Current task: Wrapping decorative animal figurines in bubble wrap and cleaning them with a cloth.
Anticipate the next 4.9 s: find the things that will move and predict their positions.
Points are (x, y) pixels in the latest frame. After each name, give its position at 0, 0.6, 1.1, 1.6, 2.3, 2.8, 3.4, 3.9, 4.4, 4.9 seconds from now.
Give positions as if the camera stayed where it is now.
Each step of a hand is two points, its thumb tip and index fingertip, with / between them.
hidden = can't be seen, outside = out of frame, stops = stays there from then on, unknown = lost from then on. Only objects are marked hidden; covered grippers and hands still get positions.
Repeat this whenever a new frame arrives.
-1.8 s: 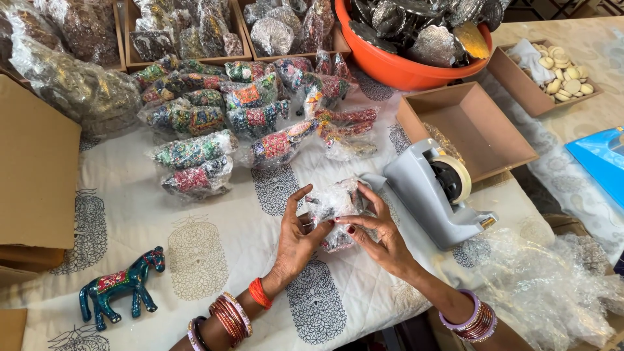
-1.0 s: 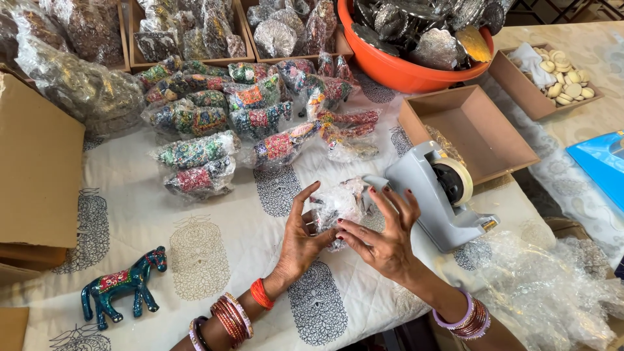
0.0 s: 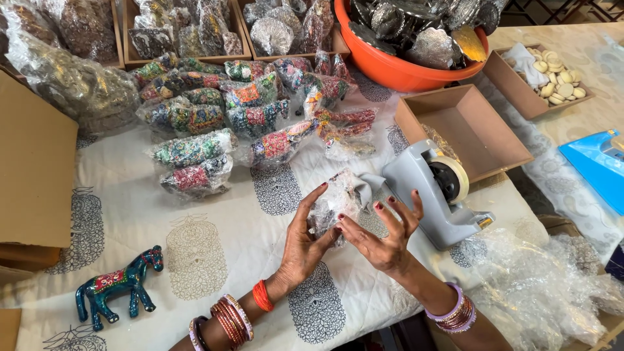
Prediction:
bubble-wrapped pink animal figurine: (335, 205) (340, 205) (330, 199) (330, 203) (337, 205) (358, 195) (341, 201) (326, 207) (321, 218) (322, 219)
left hand: (339, 230)/(325, 186) (346, 234)/(329, 192) (339, 225)/(302, 177) (340, 228)/(308, 182) (349, 238)/(308, 181) (351, 238)/(343, 204) (336, 226)/(321, 187) (312, 225)/(317, 193) (294, 230)/(298, 210) (298, 240)/(296, 208)
right hand: (339, 228)/(341, 222) (356, 215)/(376, 183) (351, 218)/(352, 174) (338, 214)/(340, 190) (348, 221)/(351, 185) (347, 210)/(363, 177) (368, 215)/(375, 181) (341, 223)/(337, 193) (340, 224)/(336, 204) (340, 224)/(339, 210)

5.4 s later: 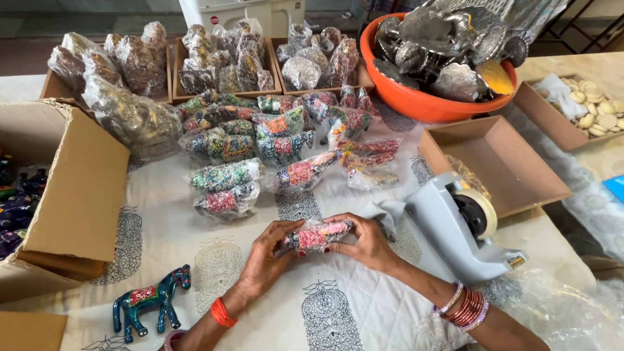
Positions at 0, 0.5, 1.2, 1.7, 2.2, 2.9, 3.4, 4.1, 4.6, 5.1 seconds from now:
bubble-wrapped pink animal figurine: (317, 236) (315, 239) (318, 245) (315, 246) (314, 231) (314, 228) (315, 236) (320, 197) (319, 202) (320, 203)
left hand: (298, 257)/(305, 225) (290, 258)/(299, 228) (300, 268)/(308, 231) (304, 268)/(303, 234) (299, 251)/(297, 223) (305, 250)/(294, 217) (297, 260)/(297, 231) (303, 213)/(299, 188) (302, 216)/(295, 197) (305, 226)/(289, 199)
right hand: (330, 246)/(327, 219) (328, 251)/(324, 228) (327, 256)/(321, 229) (327, 261)/(320, 238) (319, 252)/(313, 219) (321, 240)/(313, 221) (320, 245)/(315, 225) (328, 212)/(326, 185) (329, 211)/(326, 200) (332, 218)/(330, 184)

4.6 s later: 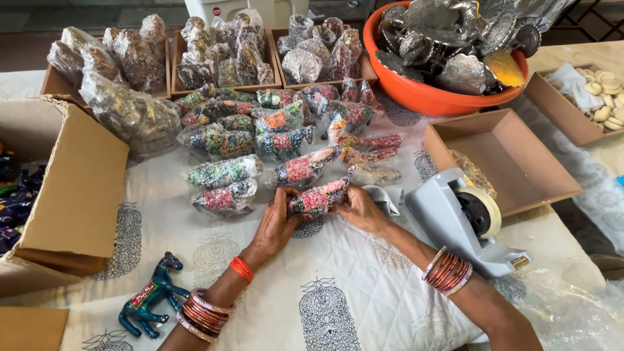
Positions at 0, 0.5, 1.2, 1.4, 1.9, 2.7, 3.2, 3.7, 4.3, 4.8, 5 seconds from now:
left hand: (301, 214)/(294, 194) (304, 224)/(287, 196) (286, 221)/(279, 208) (290, 223)/(278, 207) (287, 295)/(251, 259) outside outside unknown
right hand: (329, 209)/(326, 197) (332, 216)/(330, 180) (326, 213)/(325, 187) (328, 212)/(326, 186) (373, 253)/(382, 202) outside outside/(419, 336) (372, 317)/(369, 273) (348, 258)/(347, 215) (222, 102)/(202, 87) (190, 109)/(183, 96)

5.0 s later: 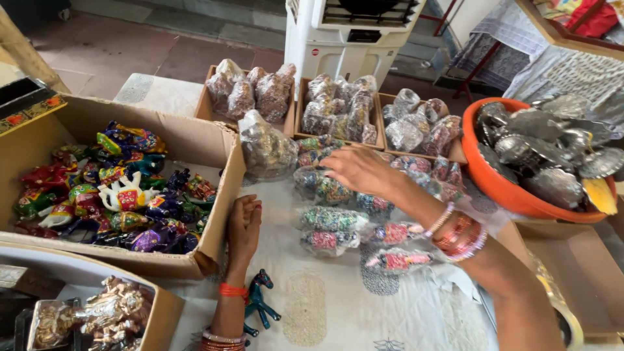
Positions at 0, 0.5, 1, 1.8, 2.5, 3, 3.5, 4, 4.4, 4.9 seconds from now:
bubble-wrapped green animal figurine: (332, 219) (332, 219) (332, 219) (332, 219) (332, 219) (332, 219) (332, 219) (327, 219) (323, 213) (318, 200)
bubble-wrapped dark blue patterned figurine: (310, 179) (308, 182) (295, 187) (278, 186) stops
bubble-wrapped green and yellow figurine: (334, 191) (334, 191) (334, 191) (334, 191) (323, 177) (317, 177) (317, 176) (321, 179) stops
left hand: (260, 209)/(258, 199) (265, 217)/(267, 209) (264, 219)/(268, 212) (266, 216)/(269, 210) (265, 215)/(268, 210) (266, 216)/(269, 210) (266, 215)/(268, 210) (265, 215)/(268, 211) (263, 214)/(267, 208) (262, 210)/(264, 205)
right hand: (328, 176)/(325, 164) (307, 190)/(304, 168) (293, 197)/(289, 172) (322, 190)/(312, 164) (328, 192)/(327, 173) (324, 190)/(321, 168) (322, 188)/(318, 164) (327, 230)/(321, 204) (322, 224)/(319, 202) (320, 212)/(315, 190)

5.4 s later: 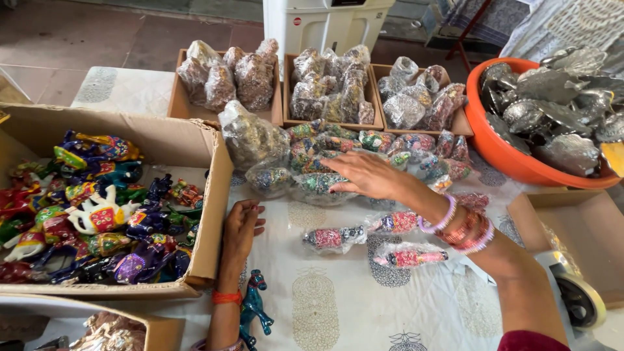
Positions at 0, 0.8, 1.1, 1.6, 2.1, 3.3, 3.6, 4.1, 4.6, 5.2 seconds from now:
bubble-wrapped pink animal figurine: (409, 257) (409, 257) (409, 257) (409, 257) (409, 257) (409, 257) (409, 257) (432, 310) (434, 290) (413, 273)
bubble-wrapped dark figurine with red saddle: (333, 238) (326, 210) (327, 209) (330, 214) stops
left hand: (255, 209)/(258, 205) (255, 209)/(258, 204) (255, 209)/(258, 205) (256, 211)/(259, 206) (257, 209)/(260, 206) (259, 214)/(261, 208) (281, 224)/(285, 215) (405, 328)/(412, 290) (412, 306)/(412, 277) (393, 287)/(392, 261)
right hand: (333, 194)/(324, 165) (337, 222)/(327, 200) (337, 221)/(329, 199) (347, 192)/(334, 178) (354, 184)/(335, 172) (395, 210)/(380, 182) (441, 313)/(427, 272) (435, 338)/(440, 291) (446, 299)/(446, 269) (427, 286)/(425, 257)

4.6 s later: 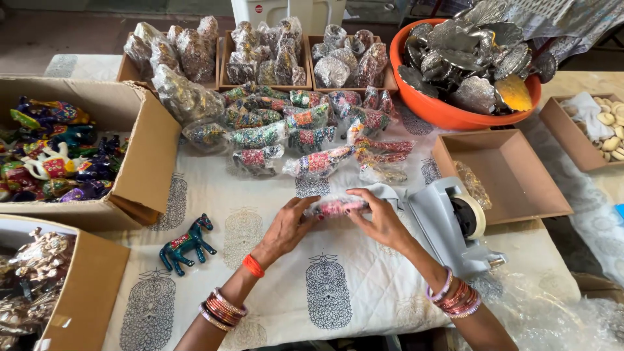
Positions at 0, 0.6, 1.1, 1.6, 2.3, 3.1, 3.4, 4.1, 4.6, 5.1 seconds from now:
bubble-wrapped pink animal figurine: (336, 207) (322, 197) (287, 190) (253, 184) (252, 181) (257, 184) (258, 181) (258, 177) (253, 179) (254, 181)
left hand: (317, 221)/(319, 198) (308, 211)/(306, 189) (269, 204)/(270, 184) (234, 197)/(227, 172) (242, 201)/(229, 170) (237, 204)/(236, 170) (239, 198)/(234, 164) (234, 201)/(230, 166) (240, 198)/(227, 165) (246, 196)/(227, 166)
right hand: (350, 215)/(350, 191) (335, 207)/(332, 182) (301, 198)/(302, 180) (265, 190)/(267, 171) (268, 188)/(269, 165) (273, 190)/(273, 175) (272, 188)/(274, 167) (272, 186)/(275, 166) (273, 188)/(279, 165) (274, 192)/(277, 172)

